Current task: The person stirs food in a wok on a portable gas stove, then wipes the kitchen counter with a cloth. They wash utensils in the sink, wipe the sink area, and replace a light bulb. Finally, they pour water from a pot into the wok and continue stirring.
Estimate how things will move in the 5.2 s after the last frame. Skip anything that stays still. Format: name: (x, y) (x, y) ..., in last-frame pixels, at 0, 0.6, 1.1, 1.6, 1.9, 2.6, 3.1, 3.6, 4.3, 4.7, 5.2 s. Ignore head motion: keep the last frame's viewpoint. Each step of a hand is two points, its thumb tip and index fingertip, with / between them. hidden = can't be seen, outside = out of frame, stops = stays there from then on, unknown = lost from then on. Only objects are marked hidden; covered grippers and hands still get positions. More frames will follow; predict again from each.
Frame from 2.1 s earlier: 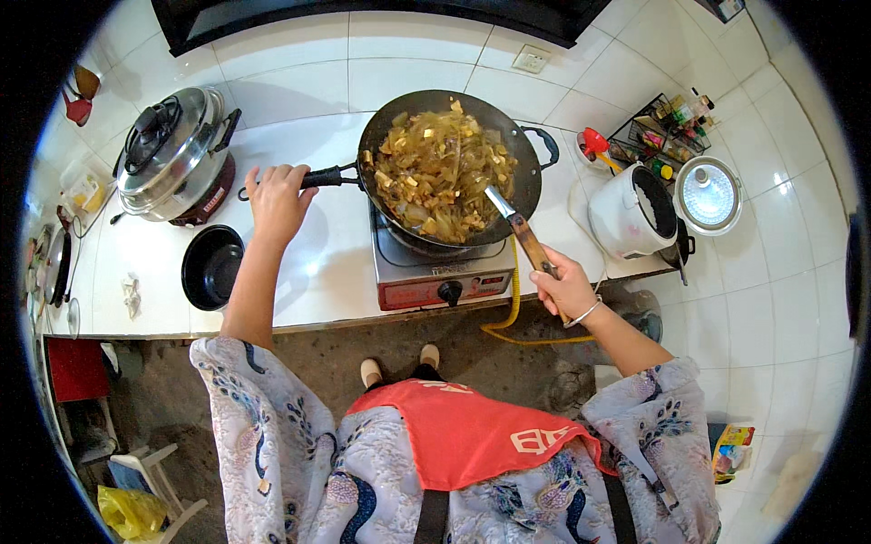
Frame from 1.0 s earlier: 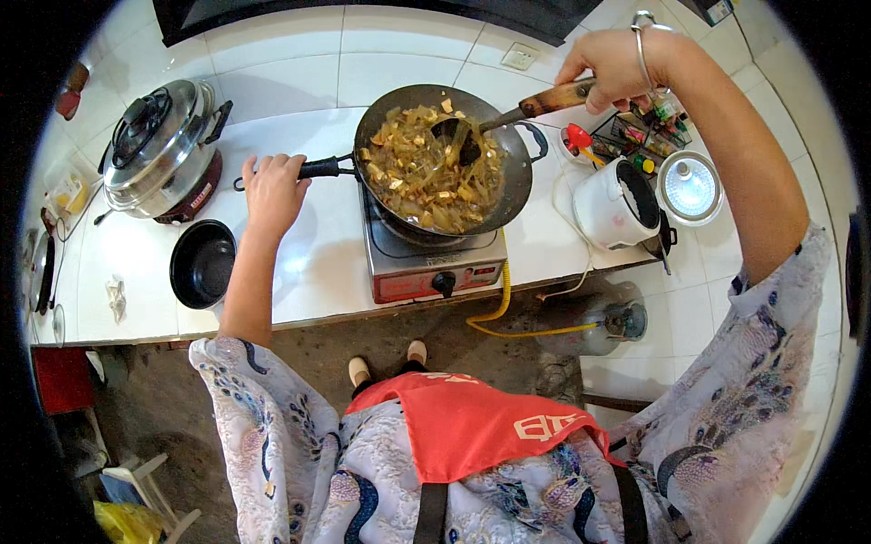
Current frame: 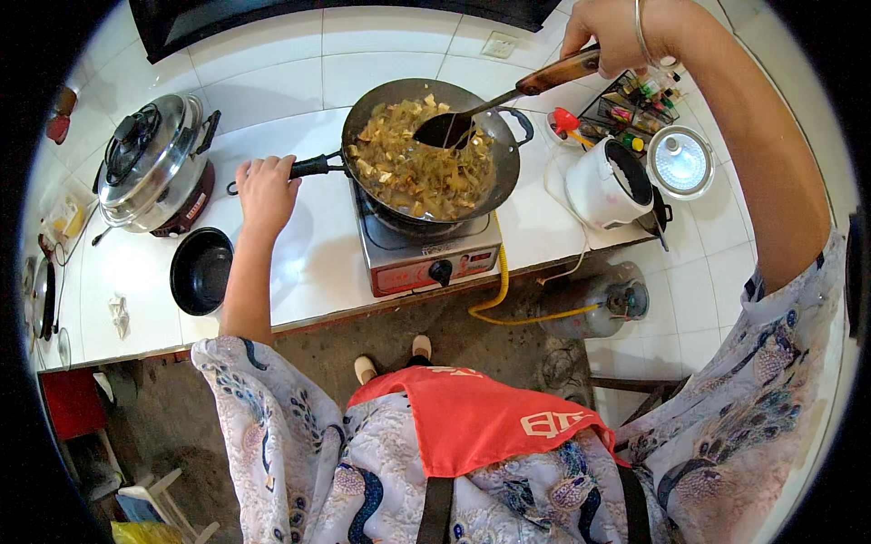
metal spatula with wooden handle: (517, 92) (537, 123) (489, 130) (554, 126) (528, 109) (519, 149) (519, 169) (522, 173) (508, 217) (487, 162) (546, 132)
left hand: (296, 181)/(293, 160) (281, 188)/(277, 167) (302, 181)/(296, 156) (297, 182)/(292, 159) (294, 185)/(287, 164) (293, 184)/(287, 163) (289, 185)/(285, 162) (290, 183)/(286, 162) (296, 184)/(290, 163) (295, 180)/(290, 162) (286, 187)/(283, 160)
right hand: (612, 87)/(591, 87) (587, 101)/(598, 92) (575, 139)/(541, 122) (614, 152)/(592, 125) (580, 129)/(564, 120) (600, 135)/(569, 137) (605, 174)/(565, 162) (604, 174)/(567, 166) (585, 239)/(550, 222) (566, 183)/(535, 169) (600, 157)/(581, 143)

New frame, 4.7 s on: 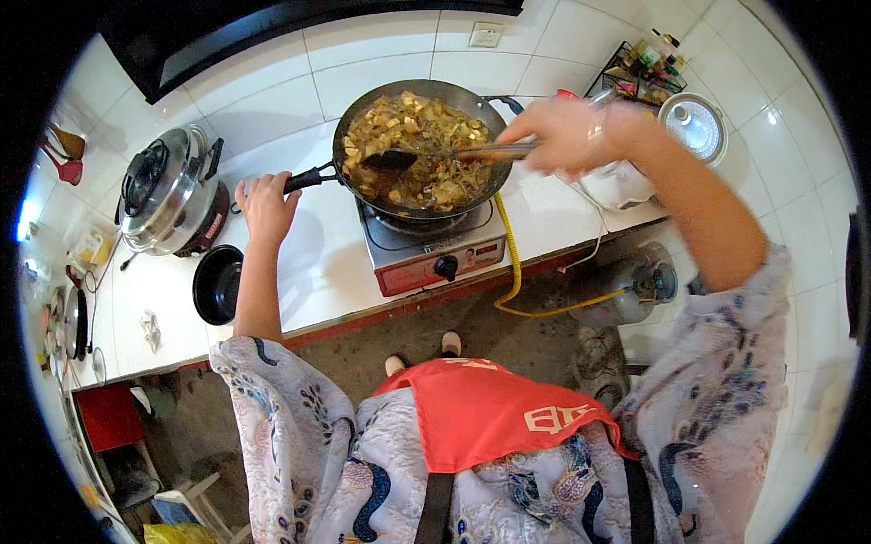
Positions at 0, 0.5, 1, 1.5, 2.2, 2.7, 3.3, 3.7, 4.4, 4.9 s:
metal spatula with wooden handle: (456, 154) (527, 113) (507, 156) (534, 118) (474, 175) (503, 160) (476, 73) (458, 97) (491, 81) (444, 140)
left hand: (293, 195)/(286, 178) (285, 202)/(278, 178) (282, 202)/(276, 181) (282, 202)/(275, 177) (280, 202)/(275, 186) (282, 198)/(278, 184) (288, 197)/(283, 180) (285, 198)/(280, 183) (284, 200)/(279, 184) (277, 204)/(272, 189)
right hand: (541, 163)/(509, 153) (586, 131)/(567, 120) (586, 170)/(550, 145) (593, 111)/(589, 120) (509, 197)/(503, 207) (542, 187)/(534, 192) (536, 39)/(553, 37) (514, 52)/(510, 54) (551, 93)/(527, 83) (535, 119)/(484, 133)

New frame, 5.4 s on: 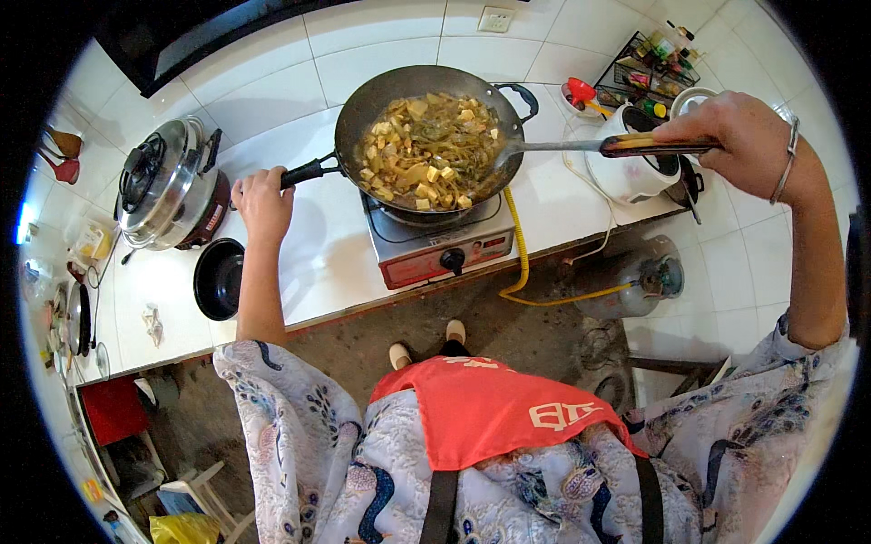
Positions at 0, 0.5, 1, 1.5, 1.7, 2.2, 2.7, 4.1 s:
metal spatula with wooden handle: (596, 146) (466, 175) (468, 137) (495, 106) (549, 121) (538, 179) (549, 156) (498, 222)
left hand: (289, 187)/(284, 172) (289, 187)/(282, 171) (290, 187)/(286, 170) (290, 188)/(285, 172) (295, 187)/(290, 171) (294, 183)/(292, 167) (313, 190)/(305, 156) (302, 253)/(301, 246)
right hand: (708, 149)/(665, 137) (543, 182)/(507, 168) (568, 142)/(528, 135) (571, 119)/(543, 111) (614, 157)/(589, 132) (593, 239)/(574, 203) (590, 242)/(585, 219) (522, 283)/(515, 306)

